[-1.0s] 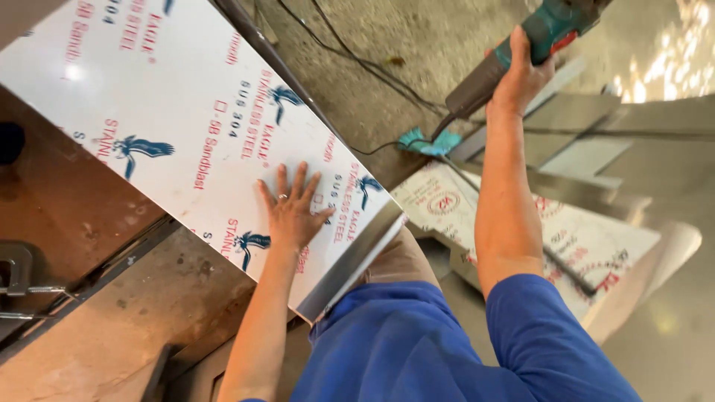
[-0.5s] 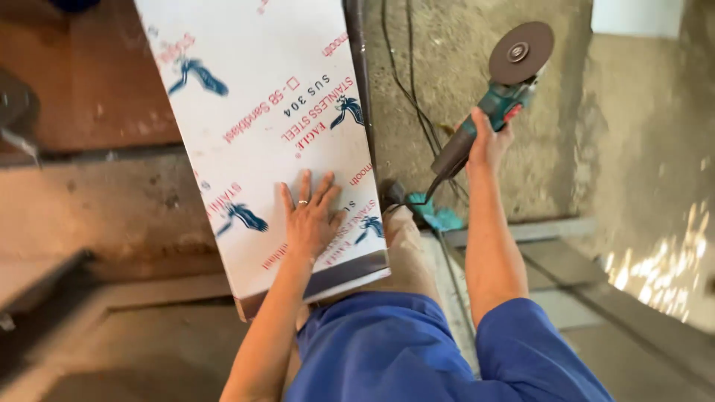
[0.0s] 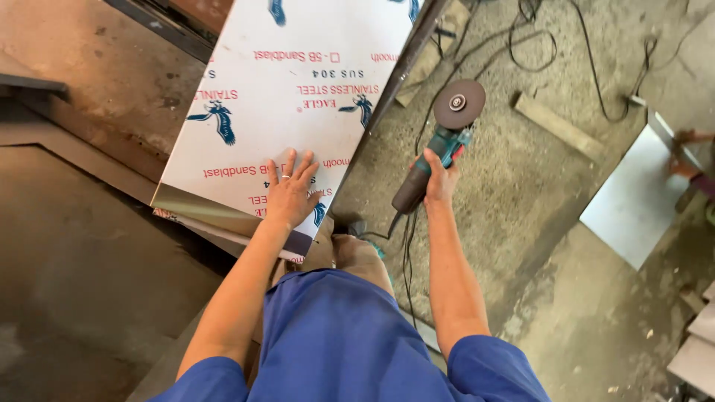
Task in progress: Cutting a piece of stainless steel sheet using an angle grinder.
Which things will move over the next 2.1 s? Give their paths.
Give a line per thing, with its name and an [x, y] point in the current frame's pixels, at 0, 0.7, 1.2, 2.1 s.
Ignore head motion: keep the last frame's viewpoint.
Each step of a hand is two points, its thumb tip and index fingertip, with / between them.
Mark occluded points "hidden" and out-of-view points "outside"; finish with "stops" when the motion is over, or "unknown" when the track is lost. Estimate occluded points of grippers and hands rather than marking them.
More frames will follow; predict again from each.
teal angle grinder: [444, 143] [403, 158] [376, 225] [401, 230]
broom with metal handle and turquoise bristles: [357, 302] [357, 302] [357, 302] [330, 368]
left hand: [319, 194]/[315, 163] [443, 220]/[412, 207] [441, 254]/[422, 241] [303, 369]/[306, 374]
right hand: [428, 152]/[431, 151] [400, 180]/[400, 169] [387, 251]/[379, 230] [405, 245]/[400, 230]

